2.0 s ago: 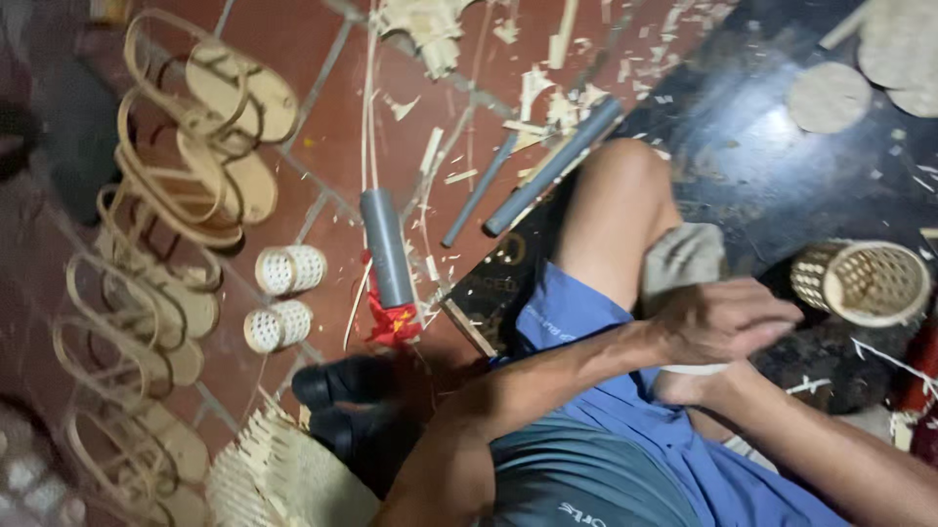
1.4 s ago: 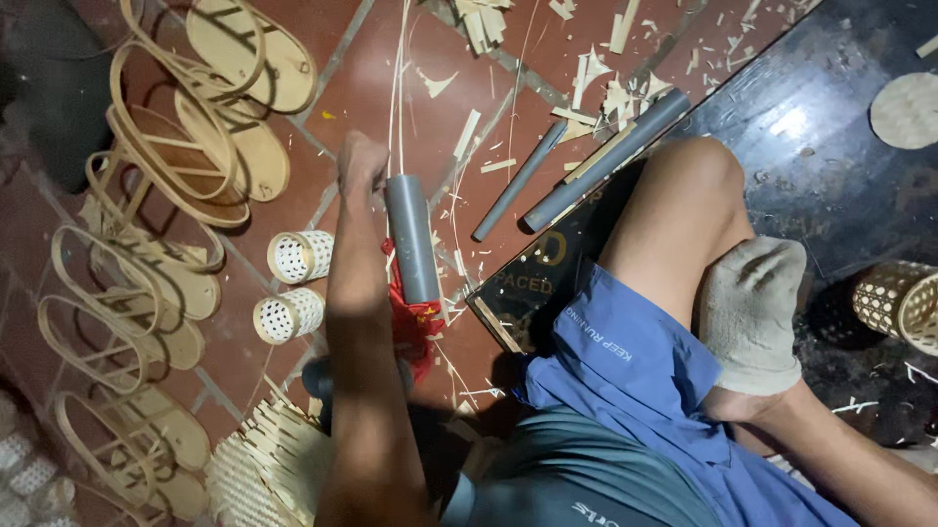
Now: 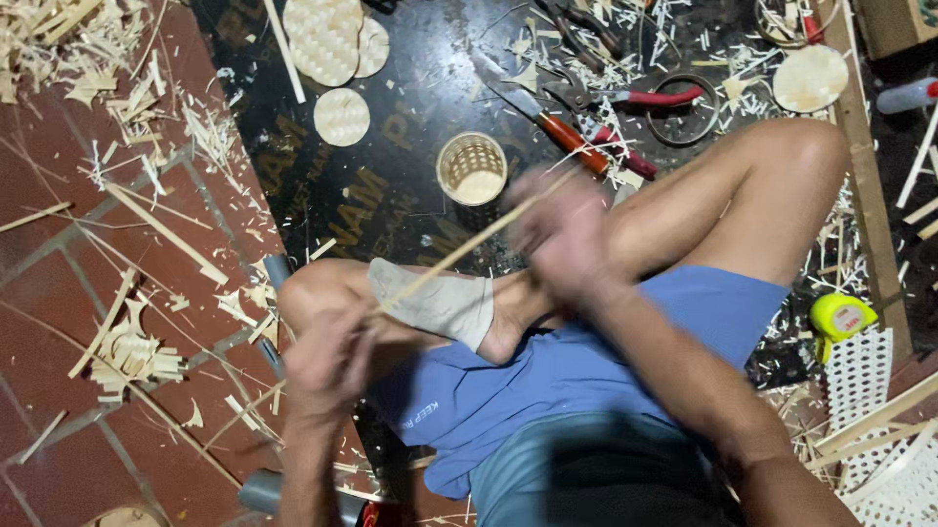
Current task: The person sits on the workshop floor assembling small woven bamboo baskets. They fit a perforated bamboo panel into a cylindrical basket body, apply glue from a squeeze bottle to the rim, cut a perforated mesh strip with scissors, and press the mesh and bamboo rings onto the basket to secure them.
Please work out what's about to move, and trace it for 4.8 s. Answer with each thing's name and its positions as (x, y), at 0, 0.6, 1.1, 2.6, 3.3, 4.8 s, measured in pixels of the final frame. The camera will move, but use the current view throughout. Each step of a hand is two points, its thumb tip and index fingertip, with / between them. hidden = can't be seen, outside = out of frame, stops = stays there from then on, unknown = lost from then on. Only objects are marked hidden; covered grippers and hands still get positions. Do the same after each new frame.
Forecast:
knife with red-orange handle: (545, 120) (525, 92) hidden (427, 253) (513, 321) (518, 341)
long thin bamboo strip: (432, 274) (302, 305) hidden (324, 273) (265, 306) (285, 308)
left hand: (372, 332)/(363, 308) (398, 309)/(406, 278) (302, 297)/(297, 276) (319, 285)/(305, 292) (418, 330)/(409, 310) (435, 354)/(427, 334)
right hand: (547, 174)/(540, 174) (520, 107)/(530, 84) (421, 255)/(384, 213) (411, 268)/(423, 283) (550, 322)/(488, 294) (550, 353)/(496, 326)

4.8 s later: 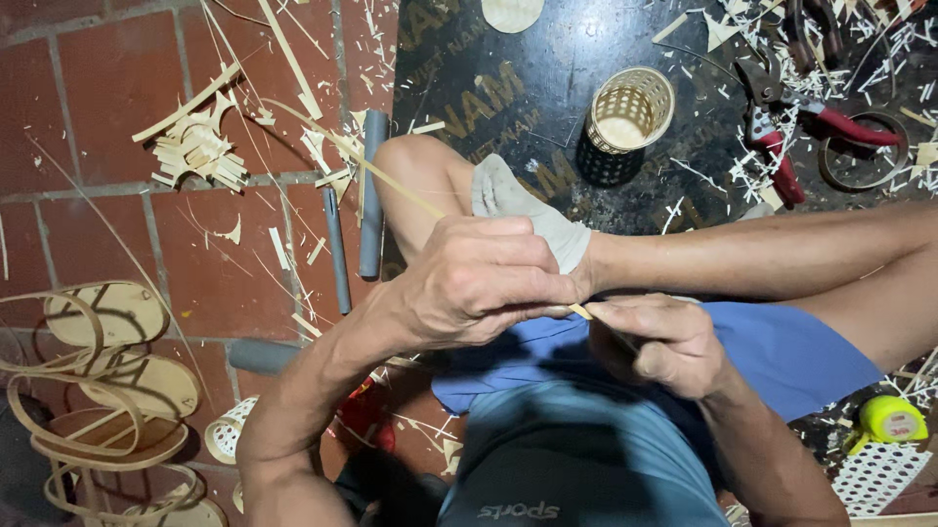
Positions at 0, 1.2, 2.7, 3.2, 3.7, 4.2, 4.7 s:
knife with red-orange handle: (623, 340) (631, 322) (631, 316) (569, 334) (636, 237) (731, 100) (731, 100)
long thin bamboo strip: (418, 202) (626, 313) (709, 217) (289, 130) (252, 196) (395, 206) (478, 153)
thin bamboo sliver: hidden hidden hidden (310, 167) (255, 211) (413, 254) (148, 226)
left hand: (561, 318)/(567, 297) (566, 268)/(576, 251) (552, 225)/(543, 185) (237, 78)/(248, 84) (233, 178)/(235, 177) (381, 195)/(380, 188) (239, 244)/(159, 239)
right hand: (647, 365)/(598, 314) (670, 336)/(617, 332) (597, 255)/(557, 224) (481, 297)/(455, 283) (488, 256)/(475, 243) (403, 173)/(403, 188) (587, 199)/(551, 154)

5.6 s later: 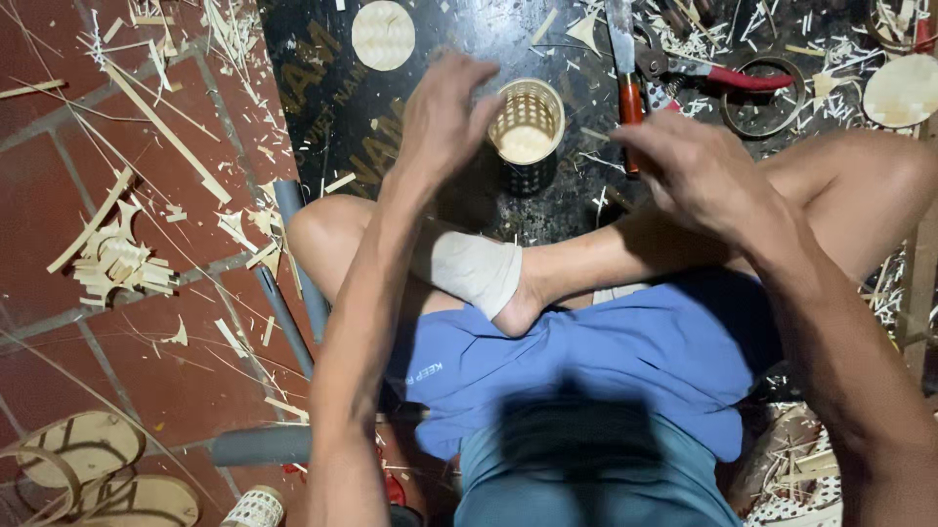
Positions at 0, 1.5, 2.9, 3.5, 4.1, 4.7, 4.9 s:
small woven bamboo basket: (526, 122) (540, 166) (550, 197) (548, 215) (544, 218) (539, 221) (535, 222)
long thin bamboo strip: (598, 135) (590, 128) (551, 159) (549, 181) (553, 184) (537, 188) (533, 190)
left hand: (502, 101)/(497, 70) (537, 136)/(536, 121) (533, 161)/(531, 164) (530, 182)/(530, 185) (541, 184)/(544, 183) (518, 201)/(526, 194) (513, 189)/(525, 190)
right hand: (641, 169)/(615, 135) (609, 132)/(600, 124) (562, 159)/(570, 158) (561, 182)/(555, 178) (567, 184)/(564, 179) (557, 186)/(553, 186) (551, 186)/(551, 186)

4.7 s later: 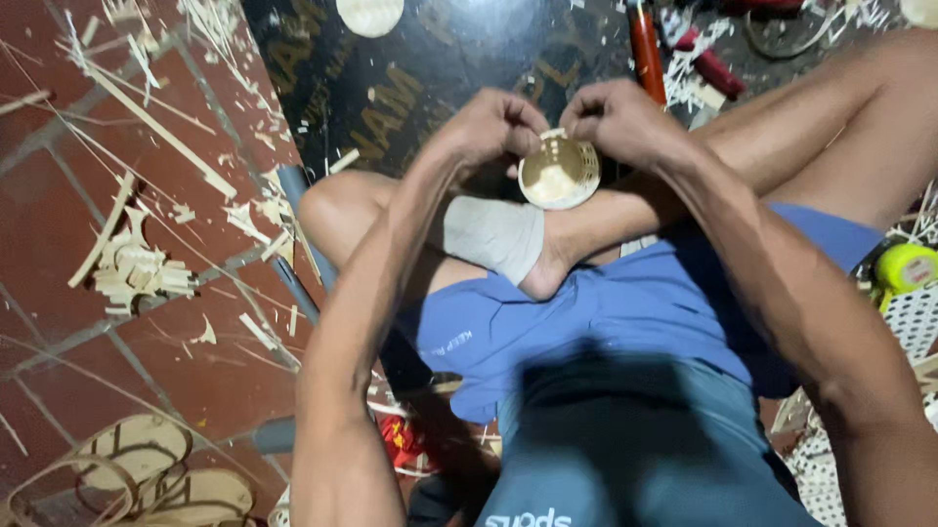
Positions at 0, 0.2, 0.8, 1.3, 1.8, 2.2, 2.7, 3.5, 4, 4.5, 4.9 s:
long thin bamboo strip: (554, 133) (549, 137) (697, 164) (545, 119) (559, 126) (567, 119) (561, 129) (551, 131) (716, 181) (740, 175) (710, 160)
left hand: (535, 150)/(543, 141) (528, 138)/(541, 137) (526, 143)/(526, 143) (518, 147)/(518, 145) (534, 153)/(529, 153) (526, 145)/(528, 144) (538, 149)/(536, 151) (519, 156)/(525, 153) (529, 143)/(529, 145) stops
right hand: (575, 129)/(570, 130) (568, 130)/(568, 130) (556, 140)/(564, 133) (543, 114)/(544, 102) (564, 123)/(573, 122) (575, 115)/(577, 109) (577, 127)/(575, 125) (560, 127)/(566, 118) (562, 134)/(561, 131) (568, 152)/(567, 136) (541, 133)/(543, 111)

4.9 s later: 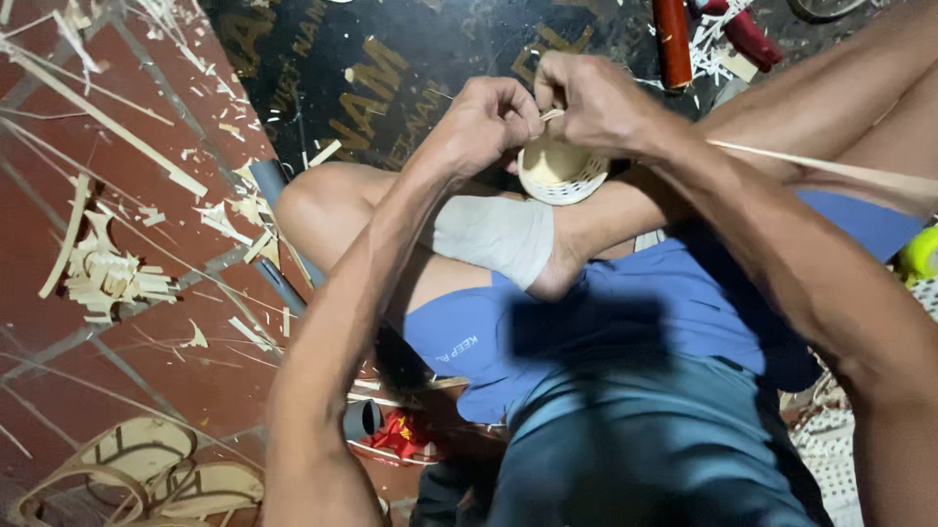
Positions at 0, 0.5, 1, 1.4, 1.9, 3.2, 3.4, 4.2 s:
small woven bamboo basket: (563, 161) (575, 120) (578, 119) (575, 123) (577, 123) (582, 146) (581, 150) (572, 148)
long thin bamboo strip: (747, 149) (585, 32) (582, 19) (565, 32) (544, 96) (565, 106) (575, 106) (555, 113)
left hand: (533, 128)/(534, 128) (538, 119)/(535, 111) (535, 117)/(535, 114) (531, 117)/(532, 114) (534, 120)/(532, 116) (546, 129)/(545, 128) (565, 108)/(563, 113) (531, 139)/(533, 141)
right hand: (552, 117)/(555, 92) (535, 107)/(531, 111) (535, 103)/(537, 106) (539, 112)/(540, 114) (567, 74)/(552, 57) (585, 99)/(579, 100) (587, 96)/(580, 95) (580, 97)/(573, 94)

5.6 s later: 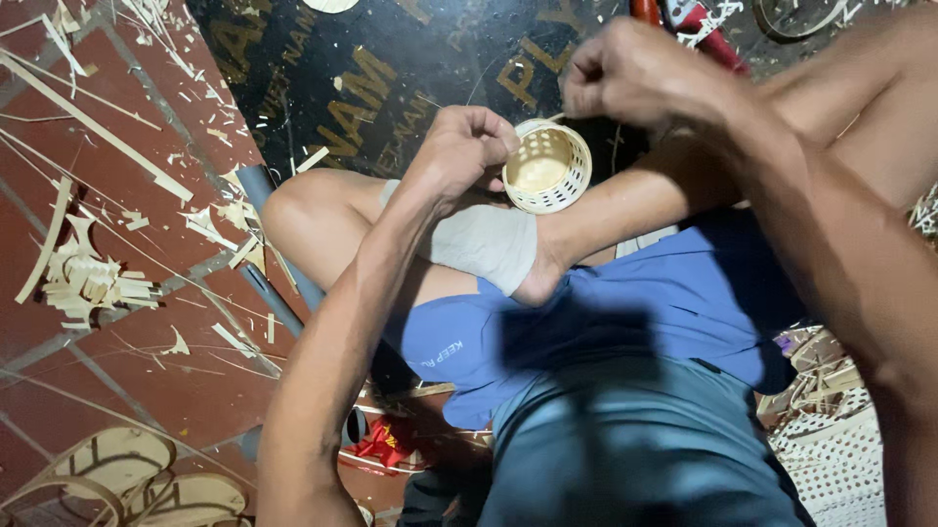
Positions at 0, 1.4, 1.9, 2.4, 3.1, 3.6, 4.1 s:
small woven bamboo basket: (545, 165) (548, 161) (542, 118) (545, 117) (544, 123) stops
long thin bamboo strip: (551, 119) (538, 119) (550, 34) (545, 19) (530, 72) (529, 82) (528, 86)
left hand: (512, 146)/(514, 143) (514, 121)/(515, 122) (502, 109)/(504, 108) (501, 112)/(502, 112) (506, 113)/(507, 100) (509, 114)/(514, 95) (507, 113)/(510, 93)
right hand: (570, 108)/(572, 103) (526, 114)/(533, 93) (505, 94)/(508, 111) (503, 89)/(506, 100) (544, 59)/(562, 41) (547, 78)/(558, 62) (539, 83)/(558, 75)

